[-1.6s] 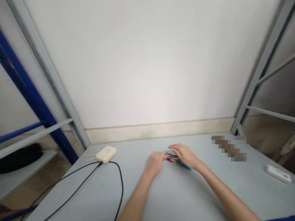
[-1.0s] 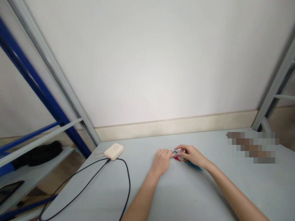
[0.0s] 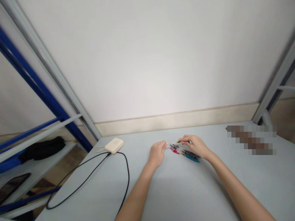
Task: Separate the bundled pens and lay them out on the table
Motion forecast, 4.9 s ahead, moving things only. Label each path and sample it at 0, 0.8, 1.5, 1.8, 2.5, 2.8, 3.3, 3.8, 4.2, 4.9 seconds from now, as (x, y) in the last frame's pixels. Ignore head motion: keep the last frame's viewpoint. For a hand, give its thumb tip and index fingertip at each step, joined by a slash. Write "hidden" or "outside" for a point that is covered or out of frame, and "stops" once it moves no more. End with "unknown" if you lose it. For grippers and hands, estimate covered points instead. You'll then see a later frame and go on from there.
gray and clear pen: (184, 142) (180, 145) (172, 147) (168, 145) (169, 145) (173, 146) (180, 144) (198, 142) (197, 143) (194, 145)
left hand: (165, 144)/(166, 150) (170, 147)/(170, 150) (173, 147)/(170, 137) (172, 145)/(170, 141) (173, 147)/(171, 145) (172, 146)/(173, 150) (172, 149)/(173, 145) (168, 145)/(164, 135) (169, 146)/(167, 137) (190, 166)/(185, 160)
right hand: (183, 142)/(177, 143) (178, 151)/(175, 138) (176, 144)/(176, 145) (178, 143)/(177, 145) (178, 143)/(177, 145) (178, 144)/(177, 145) (174, 145)/(172, 146) (182, 140)/(184, 144) (180, 141)/(183, 148) (200, 128)/(202, 137)

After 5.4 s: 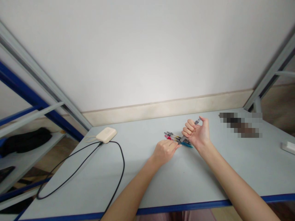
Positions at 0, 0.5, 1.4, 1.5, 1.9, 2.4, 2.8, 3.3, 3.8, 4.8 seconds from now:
gray and clear pen: (190, 131) (196, 127) (217, 125) (216, 125) (217, 125) (180, 133) (180, 133) (180, 133) (182, 134) (176, 125)
left hand: (180, 146)/(176, 149) (182, 149)/(177, 146) (172, 140)/(169, 144) (172, 140)/(169, 144) (173, 141)/(170, 145) (174, 141)/(169, 145) (172, 140)/(170, 144) (169, 135)/(171, 136) (178, 132)/(178, 130) (174, 139)/(171, 140)
right hand: (198, 116)/(197, 128) (204, 114)/(204, 124) (230, 112)/(227, 121) (231, 113)/(229, 122) (227, 108)/(222, 119) (207, 115)/(202, 113) (265, 141)/(258, 136) (245, 130)/(250, 124) unknown

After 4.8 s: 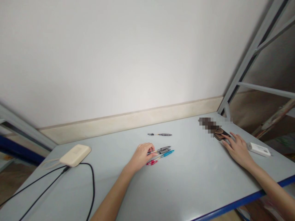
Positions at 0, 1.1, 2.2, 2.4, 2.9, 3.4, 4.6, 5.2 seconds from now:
gray and clear pen: (159, 150) (157, 144) (157, 146) (155, 145) (156, 145) (155, 141) (152, 139) (153, 143)
gray and clear pen: (159, 156) (159, 156) (159, 156) (159, 156) (159, 156) (172, 197) (157, 176) (157, 176)
pink and teal pen: (161, 158) (161, 158) (161, 158) (161, 158) (161, 158) (169, 184) (166, 177) (166, 177)
left hand: (157, 153)/(154, 153) (154, 146)/(154, 149) (152, 147)/(151, 150) (151, 147)/(150, 150) (152, 147)/(150, 150) (181, 194)/(179, 165) (149, 144)/(152, 138) (149, 146)/(155, 140)
right hand: (224, 142)/(223, 136) (220, 132)/(216, 129) (157, 147)/(157, 150) (156, 146)/(156, 146) (157, 146)/(156, 145) (158, 142)/(156, 143) (195, 126)/(193, 121) (228, 136)/(225, 130)

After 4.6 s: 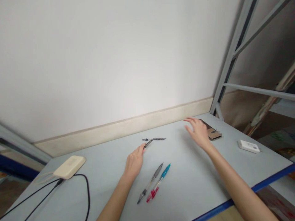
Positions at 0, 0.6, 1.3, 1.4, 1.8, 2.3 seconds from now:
gray and clear pen: (146, 145) (147, 149) (148, 151) (148, 150) (149, 151) (150, 150)
smartphone: (209, 129) (209, 129) (207, 129) (207, 129) (202, 152) (198, 157)
left hand: (143, 150)/(146, 144) (143, 153)/(149, 146) (146, 153)/(148, 151) (146, 154)/(148, 152) (147, 152)/(150, 151) (147, 153)/(152, 148)
right hand: (186, 128)/(184, 124) (220, 136)/(218, 131) (210, 137)/(221, 127) (209, 139)/(219, 129) (206, 168)/(215, 154) (203, 145)/(197, 142)

